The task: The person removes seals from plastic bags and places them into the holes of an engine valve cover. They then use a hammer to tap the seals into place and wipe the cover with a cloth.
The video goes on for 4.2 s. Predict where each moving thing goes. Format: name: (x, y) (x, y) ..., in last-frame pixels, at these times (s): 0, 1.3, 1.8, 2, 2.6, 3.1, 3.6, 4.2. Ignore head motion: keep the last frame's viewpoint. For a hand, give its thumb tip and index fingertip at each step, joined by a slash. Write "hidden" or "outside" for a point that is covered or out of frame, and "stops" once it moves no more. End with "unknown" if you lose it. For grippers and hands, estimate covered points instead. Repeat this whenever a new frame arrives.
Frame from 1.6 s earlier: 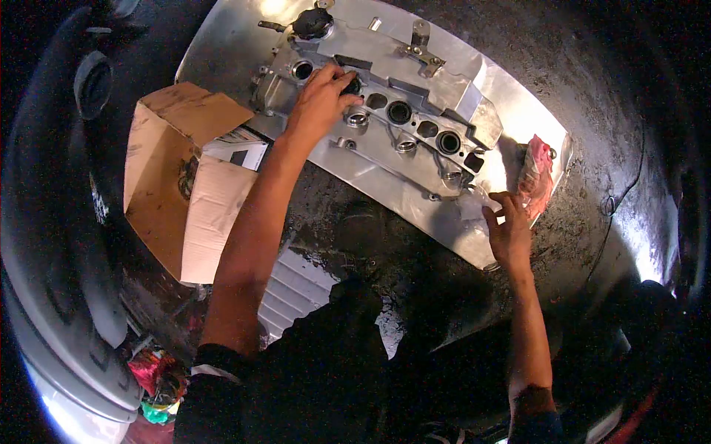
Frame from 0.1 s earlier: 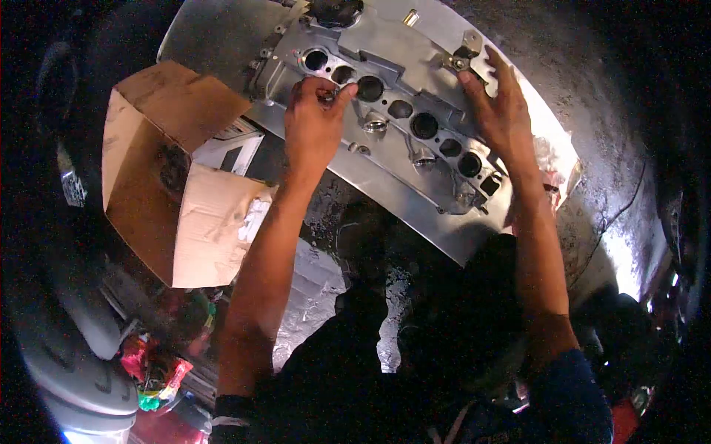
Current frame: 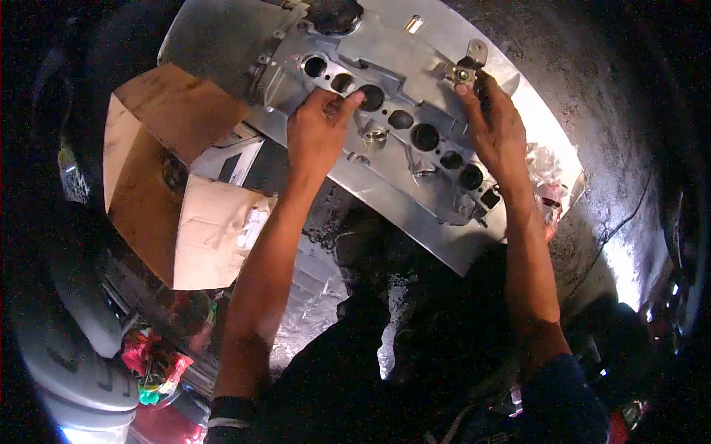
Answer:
clear plastic bags with labels: (544, 172) (544, 172) (544, 172) (544, 172) (563, 223) (529, 226) (429, 226) (410, 263)
left hand: (358, 96)/(338, 100) (288, 54)/(270, 50) (367, 28)/(300, 3) (367, 32)/(312, 12) (538, 81)/(505, 21) (545, 190)/(538, 220) (410, 196)/(394, 156) (401, 247)/(400, 228)
right hand: (458, 88)/(475, 76) (463, 77)/(482, 78) (587, 179)/(583, 170) (579, 182)/(580, 171) (561, 239)/(569, 234) (499, 349)/(533, 322) (474, 208)/(485, 178) (435, 223)/(449, 214)

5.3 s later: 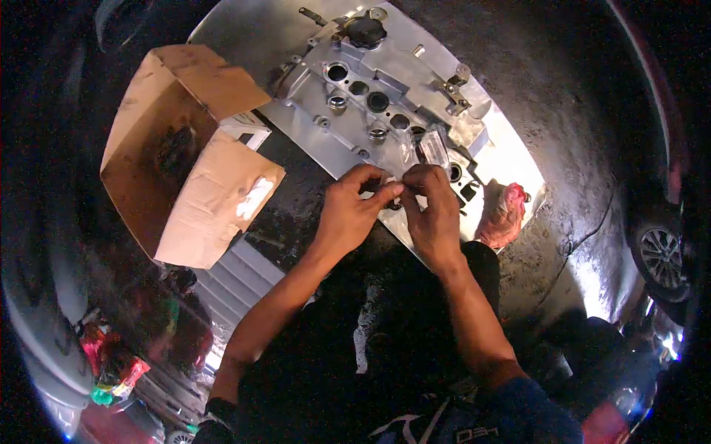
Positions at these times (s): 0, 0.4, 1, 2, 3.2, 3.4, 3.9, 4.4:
clear plastic bags with labels: (416, 158) (407, 157) (413, 157) (408, 205) (226, 147) (145, 131) (188, 107) (188, 107)
black rubber ring seal: hidden hidden (389, 180) (394, 164) hidden hidden (367, 199) (332, 66)
left hand: (397, 189)/(386, 184) (398, 189)/(388, 188) (389, 163)/(375, 157) (391, 178)/(386, 151) (164, 158)/(163, 145) (107, 154)/(103, 145) (357, 181)/(358, 169) (330, 59)/(327, 46)
right hand: (402, 194)/(410, 181) (402, 190)/(409, 180) (421, 168)/(422, 168) (408, 169)/(410, 172) (476, 163)/(462, 161) (454, 164)/(442, 164) (373, 200)/(372, 185) (415, 172)/(405, 168)

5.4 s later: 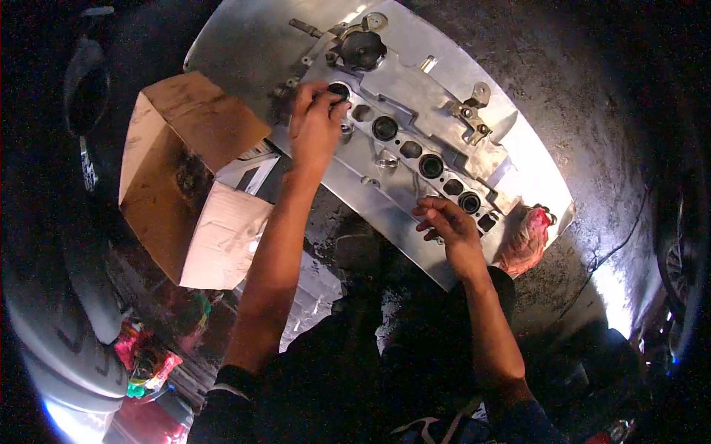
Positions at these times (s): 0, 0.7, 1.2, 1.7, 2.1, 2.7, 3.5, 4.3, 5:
aluminium engine valve cover: (409, 139) (409, 139) (409, 139) (409, 139) (407, 144) (431, 165) (423, 141) stops
black rubber ring seal: (338, 93) (338, 93) (365, 133) stops
red, pink and green cloth: (526, 241) (526, 241) (526, 241) (529, 230) (536, 233) (552, 225) (395, 214) (388, 162) (438, 172)
ball-peen hammer: (548, 215) (548, 215) (548, 215) (548, 215) (548, 215) (548, 215) (548, 215) (562, 273) (465, 309)
left hand: (348, 104)/(336, 97) (350, 100)/(334, 84) (332, 99)/(314, 76) (383, 65)/(365, 29) (390, 64)/(375, 31) (425, 107)/(413, 55) (409, 239)/(397, 225) (359, 139)/(384, 164) (435, 168)/(426, 140)
right hand: (429, 211)/(420, 206) (430, 214)/(421, 207) (532, 222)/(563, 202) (525, 246)/(548, 216) (529, 238)/(553, 220) (536, 222)/(550, 225) (522, 269)/(523, 252) (560, 283)/(550, 280) (439, 326)/(453, 309)

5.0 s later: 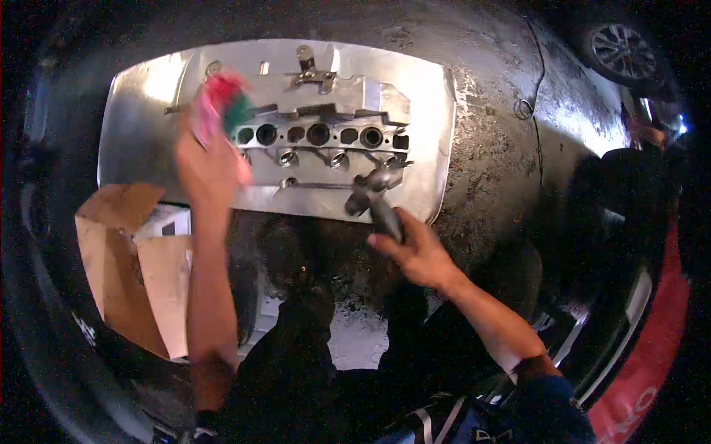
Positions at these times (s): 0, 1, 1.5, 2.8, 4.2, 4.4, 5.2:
red, pink and green cloth: (222, 109) hidden hidden (217, 86) (221, 76) (220, 80) (220, 73)
ball-peen hammer: (380, 205) (380, 140) (395, 139) (402, 158) (382, 144) (409, 168) (400, 143)
left hand: (216, 108)/(214, 101) (223, 68)/(215, 66) (220, 72)/(211, 70) (227, 74)/(209, 68) stops
right hand: (369, 238)/(380, 218) (370, 164)/(388, 155) (382, 160)/(397, 158) (387, 175)/(401, 174) (374, 169)/(394, 164) (381, 176)/(398, 171) (386, 168)/(401, 167)

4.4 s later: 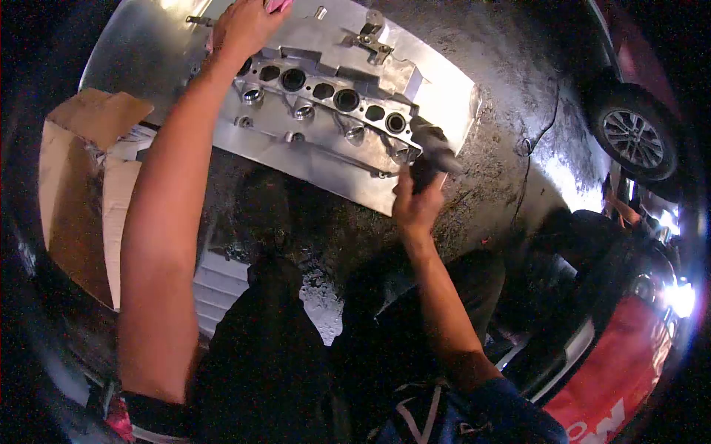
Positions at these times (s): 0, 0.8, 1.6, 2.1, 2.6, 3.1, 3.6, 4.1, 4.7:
red, pink and green cloth: (278, 6) outside (279, 5) (278, 6) (278, 5) (280, 4) (282, 3) (284, 8) (199, 79)
ball-peen hammer: (429, 164) (429, 139) (420, 137) (415, 129) (418, 146) (427, 146) (424, 128) (407, 143) (410, 152)
left hand: (286, 3)/outside (285, 2)/outside (290, 2)/outside (291, 1)/outside (289, 0)/outside (291, 4)/outside (289, 7)/outside (292, 10)/outside (176, 53)/(203, 64)
right hand: (399, 163)/(415, 164) (407, 157)/(418, 161) (392, 150)/(413, 148) (395, 152)/(412, 152) (401, 163)/(414, 166) (400, 161)/(414, 165) (401, 145)/(415, 149) (389, 162)/(399, 166) (392, 165)/(398, 170)

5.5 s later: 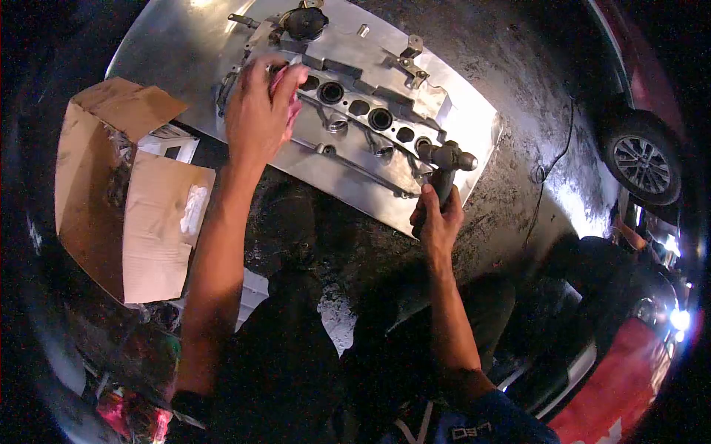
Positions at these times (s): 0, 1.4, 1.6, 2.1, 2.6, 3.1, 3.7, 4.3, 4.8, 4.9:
red, pink and green cloth: (284, 94) (335, 55) (335, 55) (359, 46) (345, 28) (338, 28) stops
ball-peen hammer: (444, 173) (407, 137) (418, 141) (419, 124) (412, 119) (392, 120) (419, 158) (429, 132) (401, 111) (412, 114)
left hand: (298, 72)/(283, 67) (358, 146)/(371, 125) (358, 145)/(370, 126) (354, 60)/(364, 28) (341, 28)/(330, 7) (334, 36)/(330, 10) stops
right hand: (426, 184)/(429, 190) (392, 155)/(408, 153) (395, 155)/(412, 154) (395, 143)/(408, 145) (390, 136)/(401, 146) (379, 141)/(397, 143) (388, 161)/(402, 160) (399, 143)/(411, 147) (387, 129)/(400, 139) (390, 130)/(403, 137)

